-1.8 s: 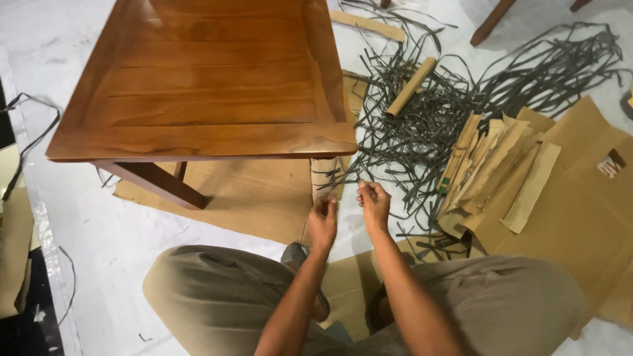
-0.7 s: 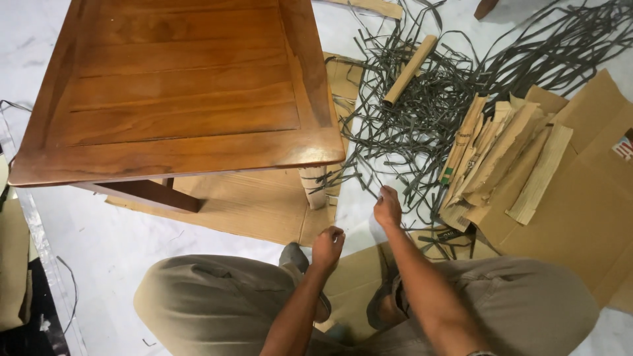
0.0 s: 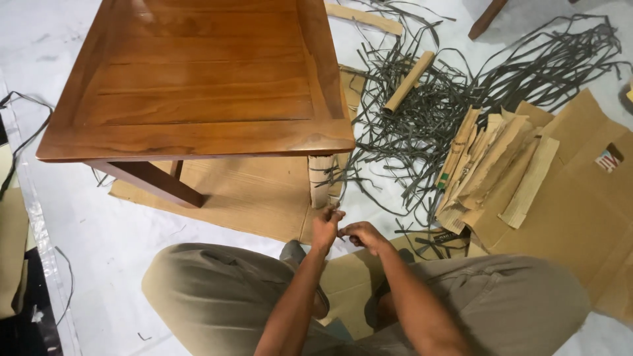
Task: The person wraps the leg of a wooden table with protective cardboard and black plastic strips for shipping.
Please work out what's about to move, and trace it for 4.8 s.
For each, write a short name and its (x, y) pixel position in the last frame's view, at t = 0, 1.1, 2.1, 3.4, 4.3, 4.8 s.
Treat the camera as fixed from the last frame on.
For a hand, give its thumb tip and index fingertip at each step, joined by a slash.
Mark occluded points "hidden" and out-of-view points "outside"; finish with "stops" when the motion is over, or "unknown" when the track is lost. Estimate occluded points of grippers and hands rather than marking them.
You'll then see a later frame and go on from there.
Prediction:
black plastic strip: (341, 232) (328, 229) (326, 182) (328, 200) stops
left hand: (339, 213)/(336, 206) (330, 236)/(330, 233) (308, 178)/(312, 158) (323, 198)/(323, 200) (331, 204)/(331, 206) (331, 203)/(331, 209)
right hand: (343, 231)/(342, 233) (395, 160)/(395, 166) (335, 170)/(328, 168) (331, 197)/(333, 196) (338, 205)/(337, 198) (339, 205)/(333, 202)

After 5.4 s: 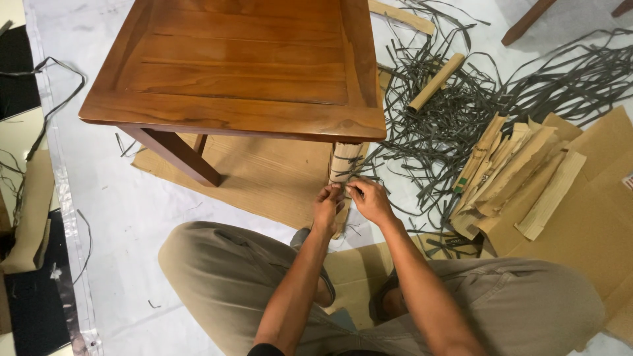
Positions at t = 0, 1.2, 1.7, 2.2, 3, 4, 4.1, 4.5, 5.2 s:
left hand: (339, 186)/(339, 189) (346, 197)/(341, 198) (336, 194)/(331, 194) (340, 196)/(337, 192) (339, 183)/(336, 188) stops
right hand: (347, 189)/(346, 186) (352, 189)/(350, 184) (356, 180)/(356, 177) (350, 185)/(350, 181) (343, 188)/(342, 185) (344, 188)/(345, 188) (346, 187)/(348, 185) (344, 188)/(342, 184) (345, 192)/(340, 189)

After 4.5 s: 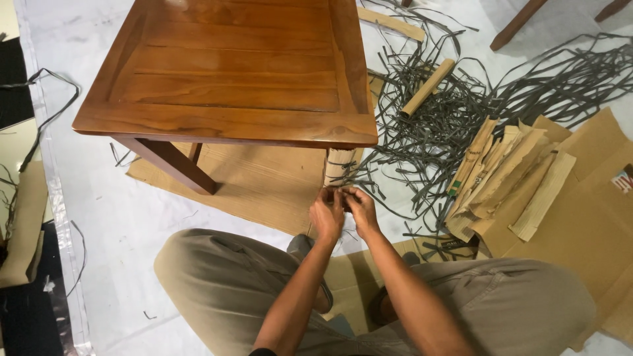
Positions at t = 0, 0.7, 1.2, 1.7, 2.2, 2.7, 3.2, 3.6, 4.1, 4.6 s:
black plastic strip: (340, 189) (341, 190) (339, 190) (340, 186) (341, 185) (340, 183) (336, 170) stops
black plastic strip: (393, 211) (393, 211) (393, 211) (393, 211) (393, 211) (393, 211) (393, 211) (384, 178) (346, 196) (367, 256)
left hand: (339, 190)/(336, 194) (337, 191)/(337, 195) (329, 187)/(334, 193) (325, 184)/(328, 191) (325, 183)/(327, 187) (322, 183)/(326, 187) (343, 206)/(340, 206) (350, 221)/(348, 221) (342, 211)/(338, 209) (346, 217)/(344, 215)
right hand: (342, 193)/(340, 189) (343, 197)/(338, 194) (344, 196)/(342, 190) (351, 187)/(353, 183) (359, 187)/(361, 182) (368, 181)/(367, 179) (361, 203)/(361, 200) (378, 208)/(377, 202) (349, 214)/(346, 215) (373, 202)/(377, 203)

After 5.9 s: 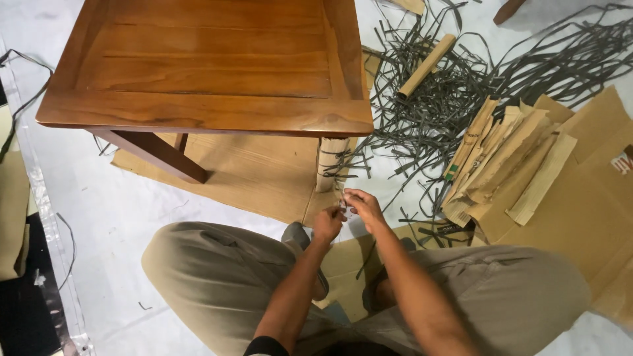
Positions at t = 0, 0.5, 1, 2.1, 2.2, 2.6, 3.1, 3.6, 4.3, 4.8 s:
black plastic strip: (343, 203) (331, 201) (331, 184) (324, 186) stops
left hand: (340, 214)/(344, 211) (314, 185)/(314, 179) (309, 179)/(320, 154) (316, 183)/(314, 184) (316, 186)/(315, 184) (322, 185)/(320, 186) (328, 187)/(322, 190) (329, 192)/(323, 191) (327, 193)/(323, 194) (312, 188)/(319, 189)
right hand: (343, 196)/(344, 190) (342, 182)/(342, 179) (341, 177)/(338, 171) (336, 187)/(337, 186) (335, 189)/(336, 187) (332, 192)/(333, 191) (337, 186)/(335, 188) (331, 194)/(328, 186) stops

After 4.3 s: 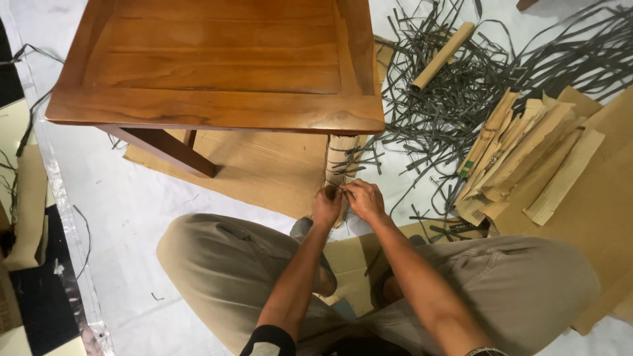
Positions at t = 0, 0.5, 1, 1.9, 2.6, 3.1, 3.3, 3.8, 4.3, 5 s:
left hand: (341, 190)/(337, 191) (325, 185)/(332, 186) (334, 187)/(332, 188) (339, 194)/(337, 191) (335, 193)/(329, 192) (336, 195)/(335, 194) (336, 196)/(336, 195) (338, 192)/(332, 190) (340, 186)/(335, 186) (335, 186)/(333, 186)
right hand: (345, 192)/(341, 189) (345, 190)/(344, 187) (342, 189)/(344, 185) (346, 194)/(340, 189) (351, 178)/(355, 179) (345, 188)/(343, 185) (339, 189)/(337, 185) (341, 193)/(337, 187) stops

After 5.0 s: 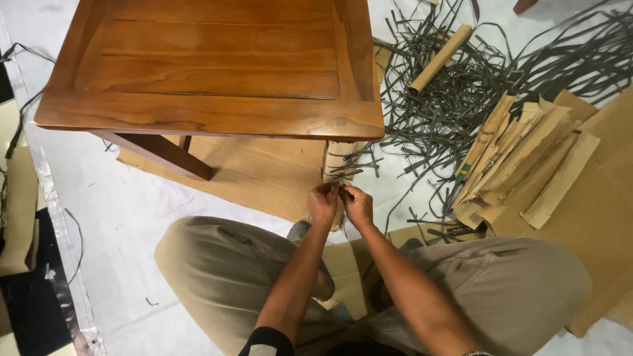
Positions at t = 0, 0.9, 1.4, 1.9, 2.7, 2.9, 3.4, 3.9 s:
left hand: (335, 187)/(333, 186) (334, 183)/(335, 186) (332, 184)/(334, 186) (334, 189)/(335, 188) (335, 191)/(334, 187) (334, 190)/(332, 187) (334, 187)/(327, 187) (323, 192)/(322, 188)
right hand: (342, 192)/(339, 190) (340, 189)/(339, 184) (340, 190)/(340, 185) (339, 189)/(338, 185) (341, 189)/(339, 184) (345, 188)/(346, 183) (353, 186)/(356, 179) (369, 180)/(368, 173)

